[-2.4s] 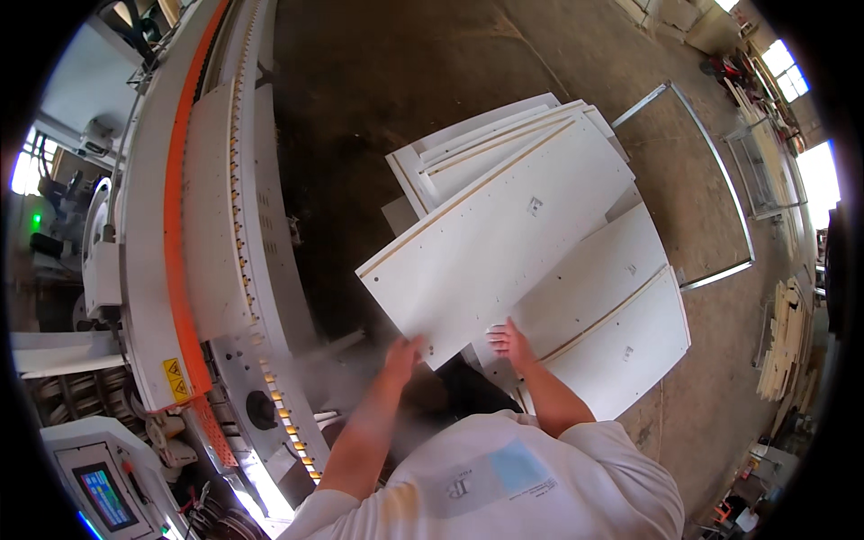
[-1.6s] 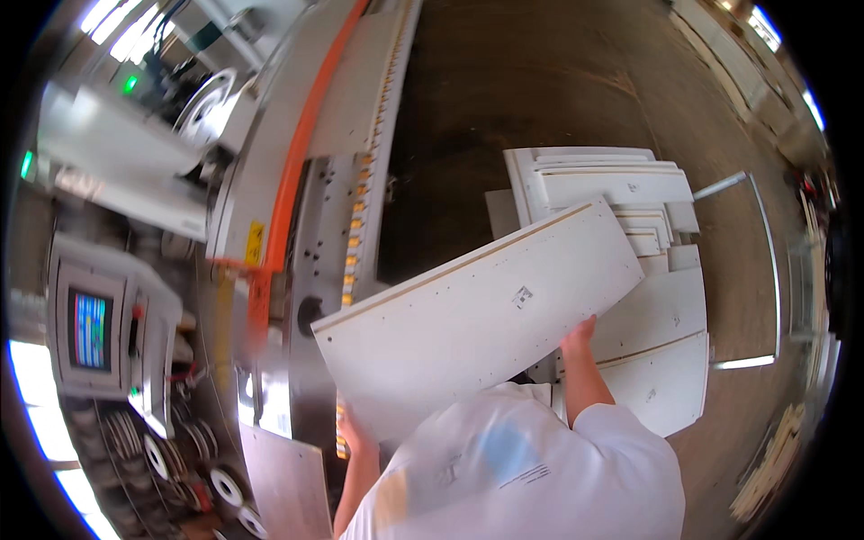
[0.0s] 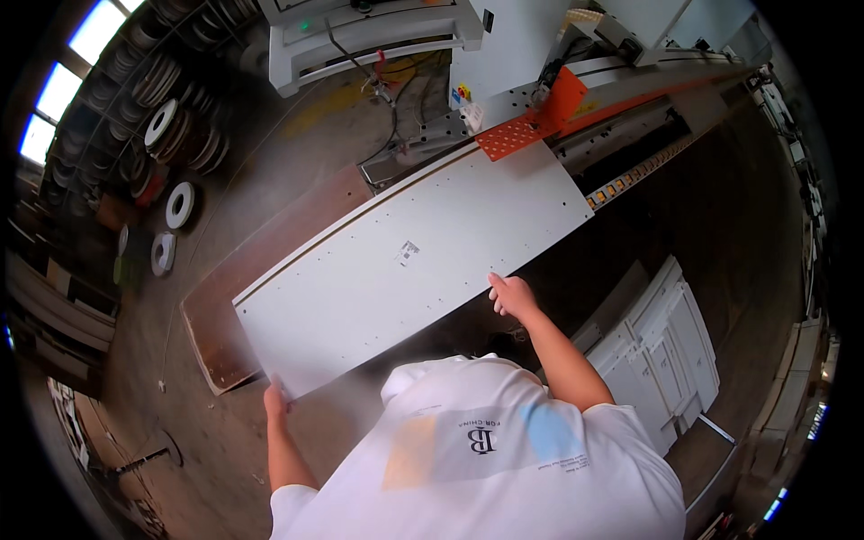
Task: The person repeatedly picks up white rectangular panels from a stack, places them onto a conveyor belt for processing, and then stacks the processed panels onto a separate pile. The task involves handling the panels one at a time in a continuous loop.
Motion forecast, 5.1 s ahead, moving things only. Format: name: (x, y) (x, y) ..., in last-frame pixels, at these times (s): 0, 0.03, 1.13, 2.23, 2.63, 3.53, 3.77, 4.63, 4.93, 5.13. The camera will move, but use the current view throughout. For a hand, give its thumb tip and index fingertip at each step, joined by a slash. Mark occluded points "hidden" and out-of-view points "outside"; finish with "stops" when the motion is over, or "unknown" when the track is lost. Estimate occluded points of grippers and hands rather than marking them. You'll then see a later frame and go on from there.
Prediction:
large white grooved panel: (412, 263) (411, 261) (452, 233) (574, 190) (720, 206) stops
narrow white grooved panel: (684, 385) (684, 385) (684, 385) (684, 385) (684, 385) (681, 369) (681, 366) (690, 342) (747, 341) (761, 341)
left hand: (275, 372)/(288, 387) (274, 372)/(287, 387) (327, 332)/(339, 341) (429, 289)/(417, 305) (514, 327)/(504, 328) (519, 339)/(516, 338) (521, 341)/(525, 336) (525, 338)/(516, 339) (536, 336)/(528, 337) (547, 334)/(541, 333)
right hand: (492, 277)/(495, 299) (490, 274)/(494, 297) (549, 267)/(540, 278) (546, 366)/(537, 372) (555, 377)/(545, 382) (641, 367)/(635, 366) (643, 366)/(636, 367) (637, 348)/(632, 344) (666, 349)/(671, 341) (692, 349)/(700, 339)

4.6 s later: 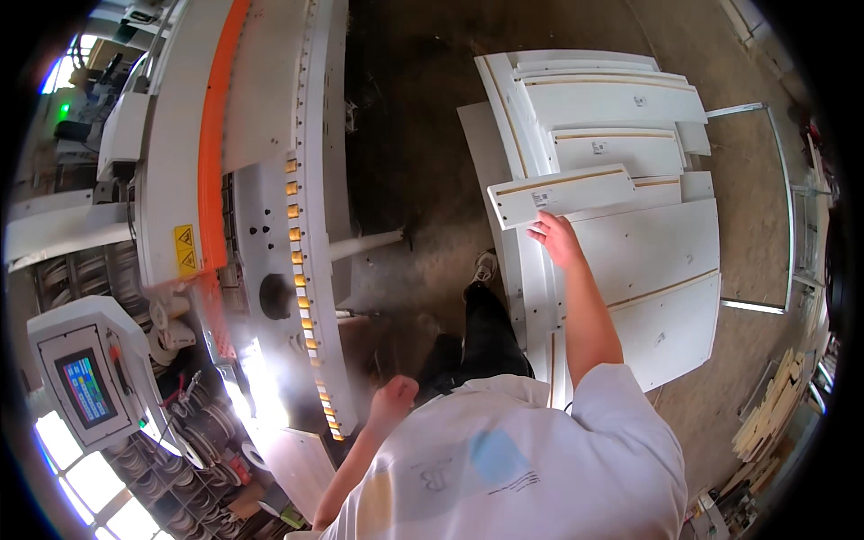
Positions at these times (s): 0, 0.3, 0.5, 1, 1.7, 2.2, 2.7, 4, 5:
narrow white grooved panel: (562, 194) (576, 267) (501, 429) (398, 525) outside (267, 422) (235, 379) hidden hidden
long narrow white grooved panel: (645, 196) (645, 196) (645, 196) (645, 196) (645, 196) (645, 196) (645, 196) (645, 196) (620, 196)
left hand: (413, 386)/(413, 387) (414, 383)/(414, 384) (409, 387)/(409, 384) (326, 445)/(325, 440) (358, 494)/(310, 500) (316, 407)/(290, 406) (272, 372)/(251, 372) (323, 307)/(298, 296) (323, 312)/(295, 308)
right hand: (541, 213)/(534, 214) (517, 286)/(522, 253) (487, 366)/(501, 313) (433, 491)/(446, 448) (370, 502)/(357, 475) (424, 427)/(423, 394) (477, 381)/(483, 357) (523, 306)/(521, 306) (563, 221)/(560, 212)

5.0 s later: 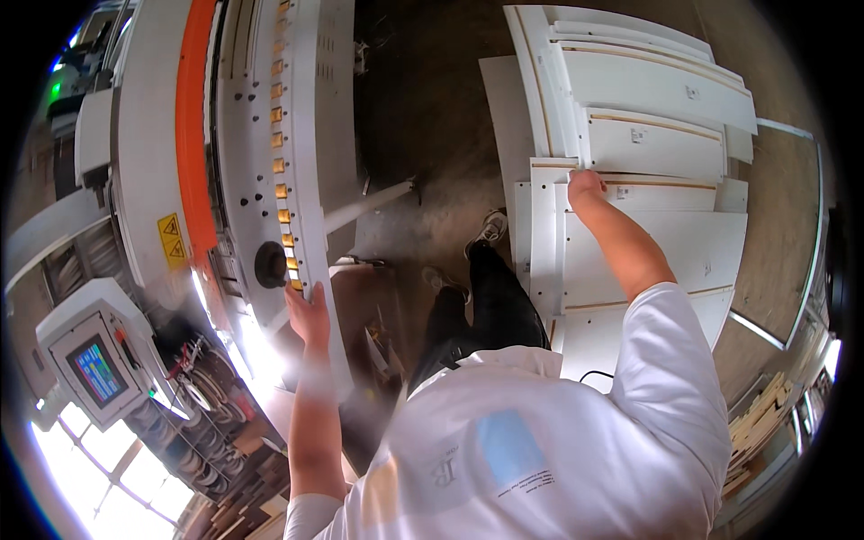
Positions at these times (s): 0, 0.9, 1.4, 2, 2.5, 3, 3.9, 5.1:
long narrow white grooved panel: (651, 194) (663, 192) (634, 256) (593, 262) (457, 375) (345, 424) (242, 375) (218, 328)
short narrow white grooved panel: hidden hidden (608, 231) (554, 209) (497, 284) (436, 357) (402, 346) (401, 378)
left hand: (319, 285)/(290, 280) (322, 282)/(294, 279) (464, 291)/(443, 238) (514, 249)/(506, 237) (383, 356)/(374, 318) (383, 396)/(349, 391) (280, 357)/(266, 355) (381, 398)/(354, 392)
right hand: (584, 204)/(583, 192) (621, 198)/(614, 192) (583, 267)/(577, 254) (502, 312)/(507, 299) (478, 317)/(473, 294) (387, 379)/(388, 356) (403, 358)/(412, 330) (414, 379)/(413, 354)

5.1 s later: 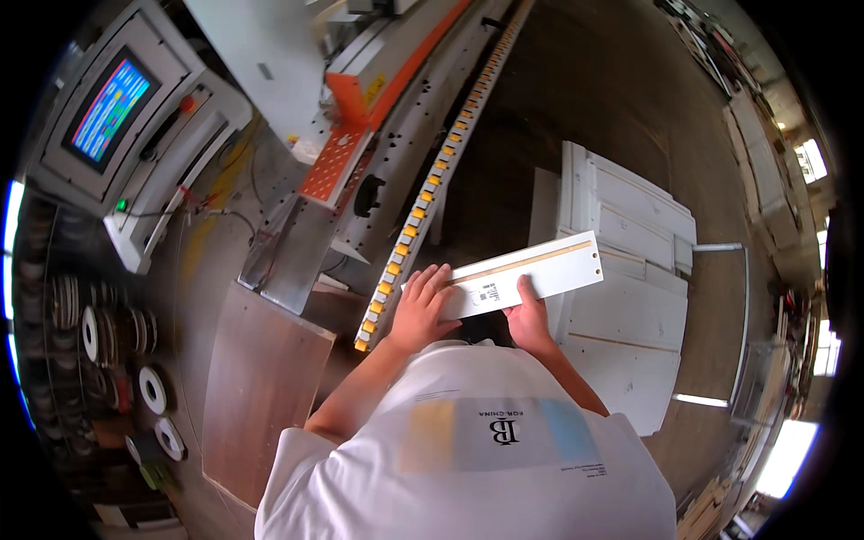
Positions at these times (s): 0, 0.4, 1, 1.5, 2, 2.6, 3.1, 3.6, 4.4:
short narrow white grooved panel: (510, 278) (425, 252) (312, 231) (309, 230) (316, 215) (317, 211) (316, 211) (319, 209) hidden
left hand: (455, 322)/(454, 289) (387, 311)/(377, 288) (307, 273)/(293, 261) (303, 278)/(290, 268) (309, 260)/(298, 251) (311, 255)/(296, 244) (310, 258)/(296, 250) (313, 254)/(299, 246) (403, 236)/(394, 219)
right hand: (524, 278)/(517, 269) (483, 291)/(476, 286) (484, 297)/(480, 294) (490, 307)/(489, 305) (511, 331)/(512, 328) (515, 336)/(517, 334) (516, 336)/(517, 332) (516, 335)/(518, 332) (528, 340)/(528, 341)

